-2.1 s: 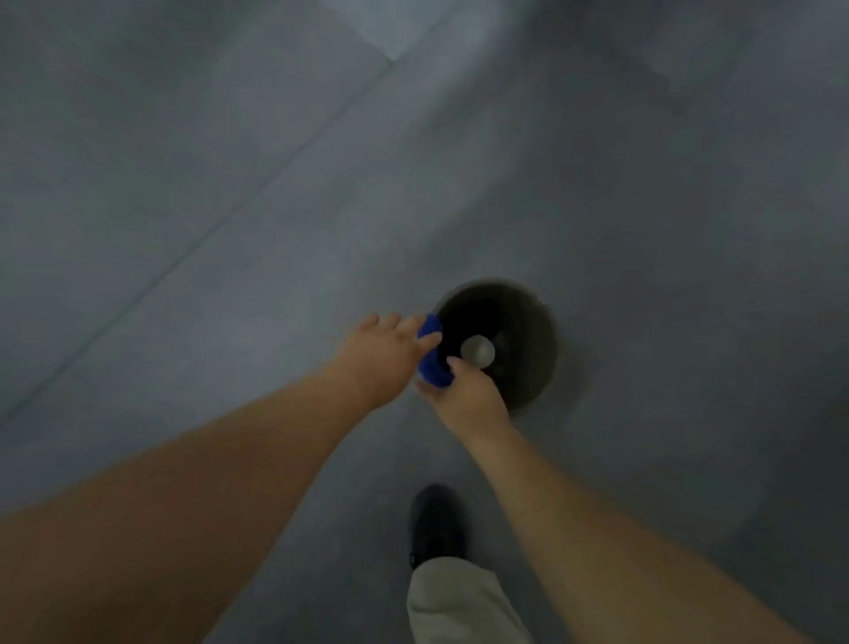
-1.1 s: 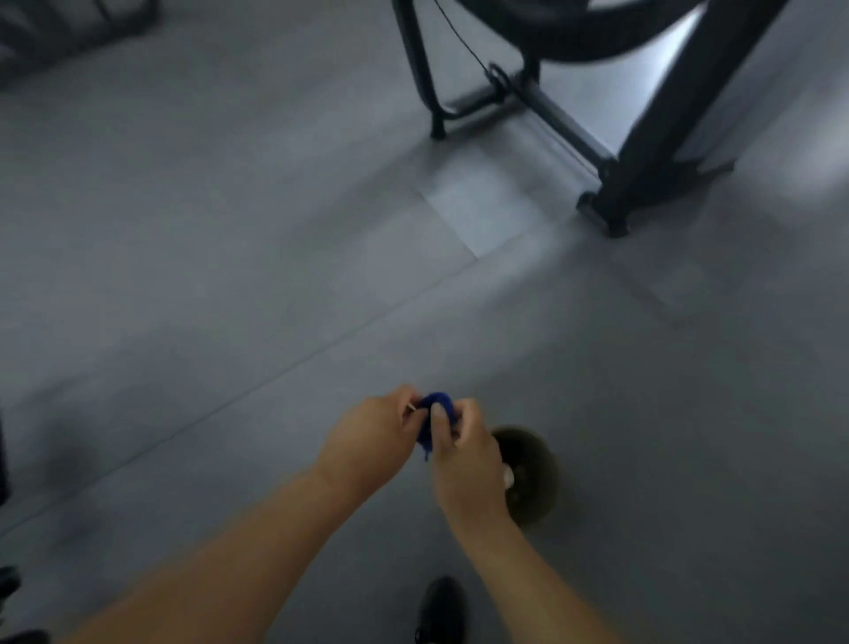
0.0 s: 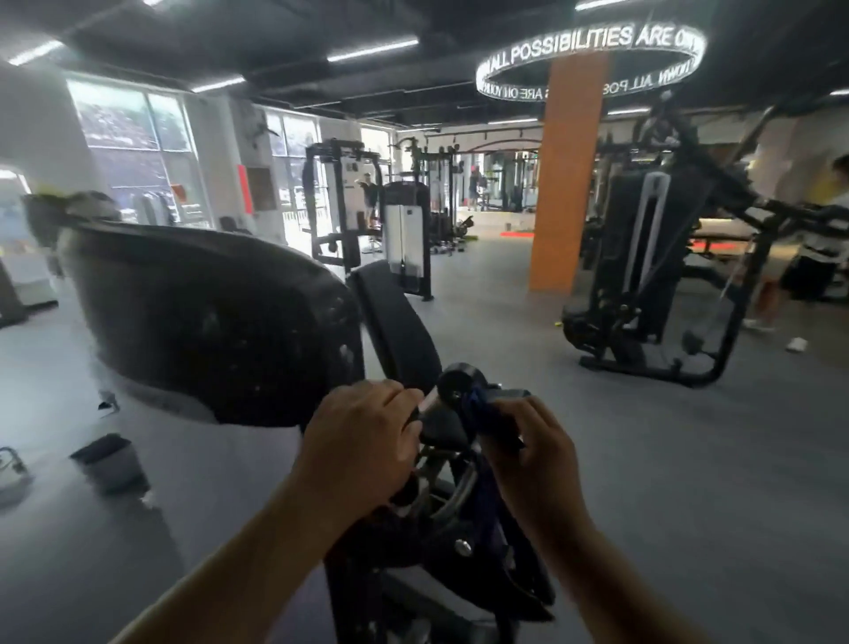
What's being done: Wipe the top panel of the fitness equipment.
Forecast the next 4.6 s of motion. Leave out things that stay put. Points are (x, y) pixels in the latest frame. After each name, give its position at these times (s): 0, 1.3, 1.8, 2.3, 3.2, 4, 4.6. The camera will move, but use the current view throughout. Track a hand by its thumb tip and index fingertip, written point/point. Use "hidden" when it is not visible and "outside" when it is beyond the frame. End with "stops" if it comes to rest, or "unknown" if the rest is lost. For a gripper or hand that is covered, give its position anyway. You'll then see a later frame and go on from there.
blue rag: (497, 418) (237, 259) (239, 255) (233, 270) (220, 264) (117, 245) (142, 240)
left hand: (421, 423)/(420, 392) (186, 281)/(186, 243) (144, 275)/(159, 238) (133, 280)/(140, 237) (134, 283)/(125, 240) (88, 280)/(90, 240) (83, 284)/(85, 244)
right hand: (476, 432)/(483, 421) (232, 271)/(244, 243) (233, 260)/(244, 239) (224, 282)/(242, 252) (215, 293)/(215, 256) (121, 265)/(118, 230) (141, 255)/(142, 220)

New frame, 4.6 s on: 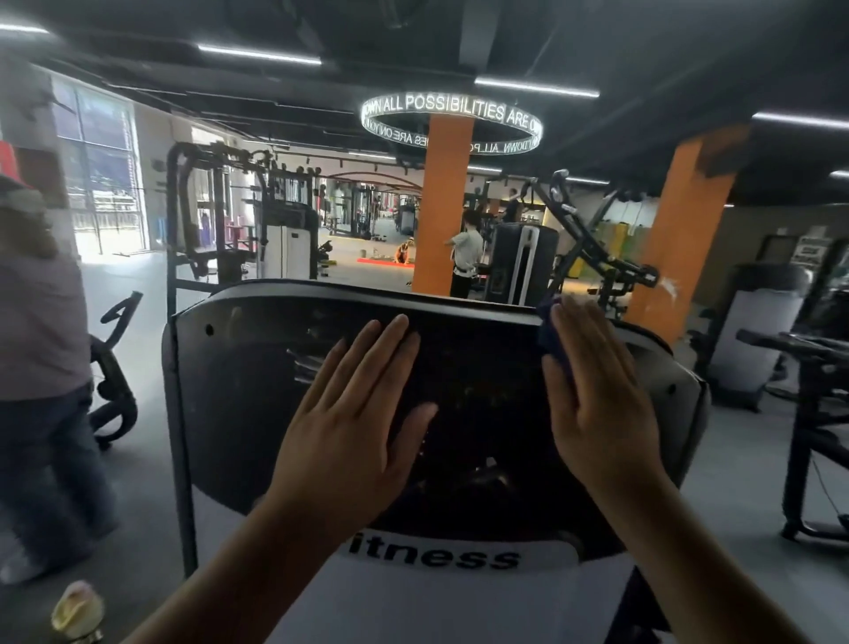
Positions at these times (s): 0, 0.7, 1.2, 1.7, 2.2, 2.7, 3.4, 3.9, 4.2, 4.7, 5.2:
blue rag: (553, 332) (455, 338) (410, 323) (344, 319) (311, 317) (298, 316) (250, 311) (212, 319) (184, 325) (196, 301) (156, 336)
left hand: (423, 403)/(403, 332) (421, 394)/(390, 329) (366, 396)/(344, 332) (303, 388)/(284, 326) (282, 391)/(262, 325) (270, 391)/(241, 325) (221, 377)/(200, 319) (181, 387)/(172, 327) (157, 390)/(153, 332) (150, 395)/(152, 339) (156, 404)/(156, 343)
right hand: (551, 355)/(565, 303) (466, 362)/(454, 307) (438, 356)/(409, 311) (374, 353)/(340, 310) (343, 352)/(305, 307) (329, 351)/(295, 305) (278, 351)/(235, 311) (245, 352)/(196, 312) (221, 346)/(178, 322) (214, 330)/(193, 286) (174, 381)/(152, 342)

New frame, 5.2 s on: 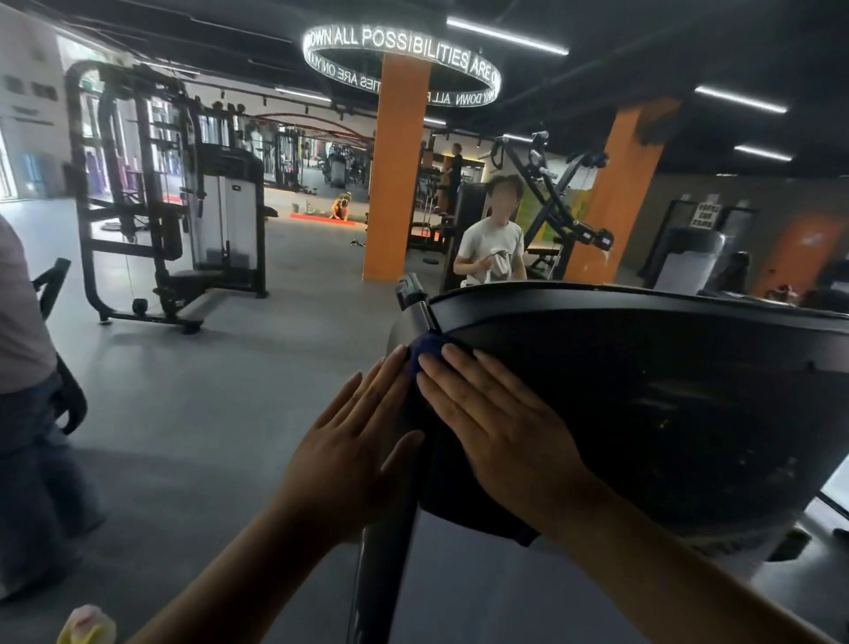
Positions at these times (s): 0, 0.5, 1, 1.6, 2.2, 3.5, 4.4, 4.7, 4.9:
blue rag: (428, 357) (450, 386) (488, 389) (584, 369) (638, 366) (769, 359) outside outside (840, 372)
left hand: (414, 434)/(403, 362) (421, 429)/(412, 358) (422, 425)/(419, 357) (508, 436)/(505, 362) (529, 439)/(523, 361) (676, 438)/(666, 364) (738, 435)/(733, 364) (769, 432)/(766, 364) (780, 431)/(774, 364)
right hand: (467, 411)/(432, 365) (490, 434)/(449, 395) (525, 430)/(494, 385) (565, 417)/(596, 364) (647, 413)/(669, 358) (766, 411)/(810, 356) (847, 429)/outside outside (827, 423)/outside

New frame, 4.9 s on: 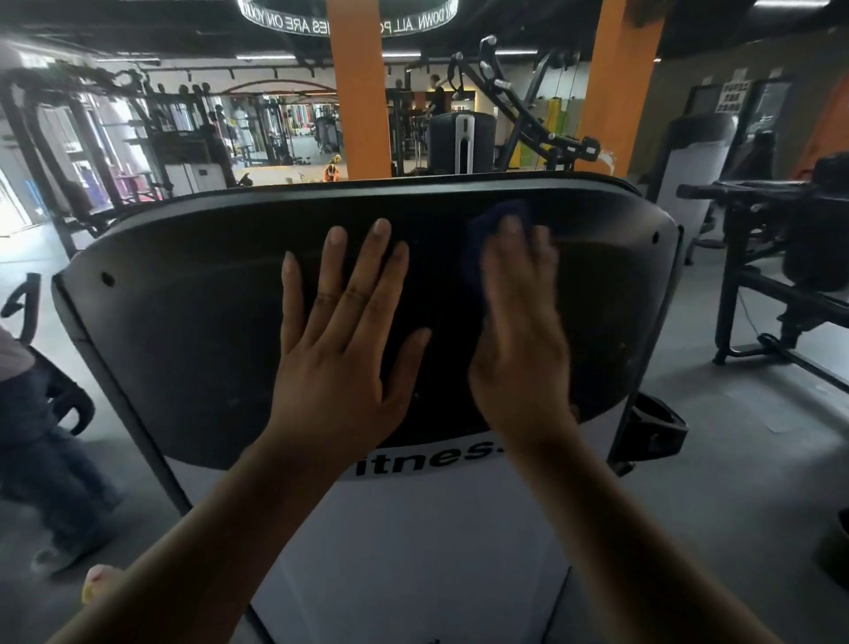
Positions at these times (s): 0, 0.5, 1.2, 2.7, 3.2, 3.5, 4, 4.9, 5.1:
blue rag: (494, 242) (514, 266) (623, 282) (685, 279) (669, 266) (613, 329) (534, 317) (437, 338) (523, 321)
left hand: (411, 321)/(375, 245) (472, 330)/(452, 252) (499, 337)/(485, 260) (559, 350)/(555, 275) (561, 346)/(557, 272) (535, 340)/(535, 272) (449, 337)/(465, 279) (346, 347)/(361, 284) (309, 354)/(320, 290)
right hand: (503, 305)/(503, 234) (539, 323)/(523, 263) (604, 330)/(641, 266) (664, 307)/(694, 268) (655, 301)/(680, 263) (586, 364)/(623, 320) (524, 354)/(541, 307) (447, 376)/(442, 327) (506, 355)/(546, 310)

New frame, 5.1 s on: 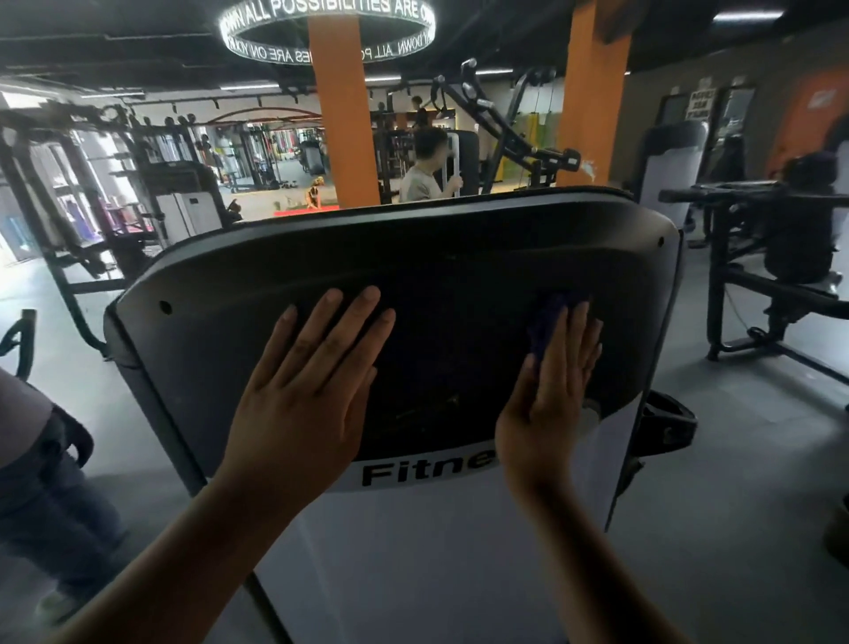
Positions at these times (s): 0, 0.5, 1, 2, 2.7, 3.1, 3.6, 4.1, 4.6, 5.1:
blue rag: (552, 325) (497, 335) (414, 355) (311, 395) (290, 383) (238, 388) (166, 409) (191, 439) (247, 354) (332, 414)
left hand: (363, 367)/(372, 307) (312, 386)/(318, 326) (313, 390)/(313, 325) (240, 383)/(249, 320) (162, 395)/(184, 331) (144, 401)/(156, 330) (121, 401)/(127, 327) (130, 407)/(128, 331) (155, 400)/(149, 330) (256, 381)/(195, 311)
right hand: (538, 358)/(574, 313) (482, 369)/(512, 323) (413, 391)/(407, 338) (353, 431)/(299, 387) (305, 419)/(278, 371) (288, 417)/(231, 373) (225, 440)/(151, 415) (247, 451)/(178, 437) (313, 371)/(239, 344) (399, 411)/(326, 403)

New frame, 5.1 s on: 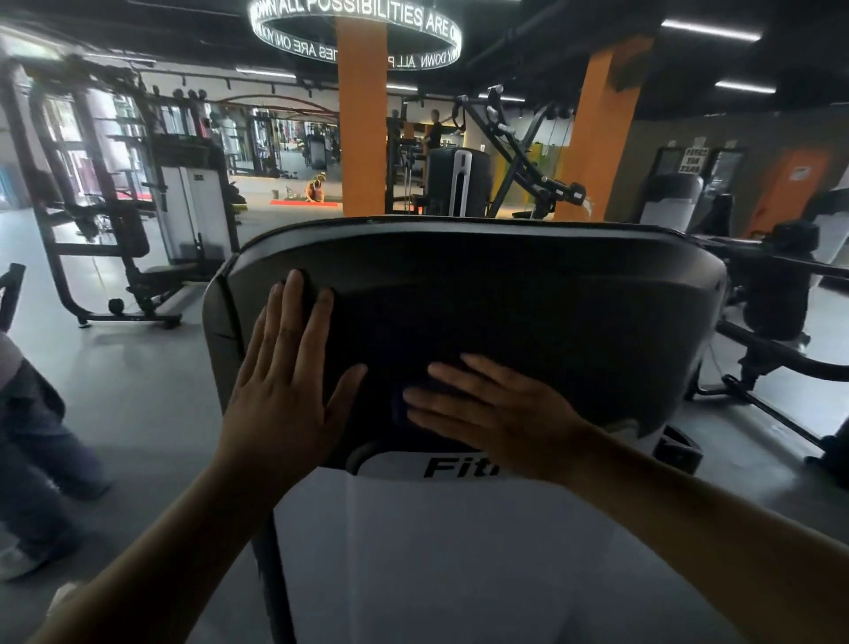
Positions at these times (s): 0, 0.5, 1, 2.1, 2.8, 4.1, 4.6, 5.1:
blue rag: (414, 405) (512, 362) (547, 375) (609, 350) (678, 330) (703, 329) (726, 283) (719, 265)
left hand: (355, 365)/(310, 292) (461, 377)/(428, 311) (499, 378)/(496, 319) (589, 367)/(589, 308) (656, 349)/(652, 300) (707, 335)/(714, 286) (729, 314)/(727, 271) (725, 307)/(719, 270)
right hand: (471, 410)/(416, 393) (549, 379)/(512, 360) (582, 387)/(553, 367) (620, 372)/(624, 340) (691, 341)/(692, 317) (702, 354)/(707, 319) (735, 294)/(721, 270) (731, 279)/(719, 257)

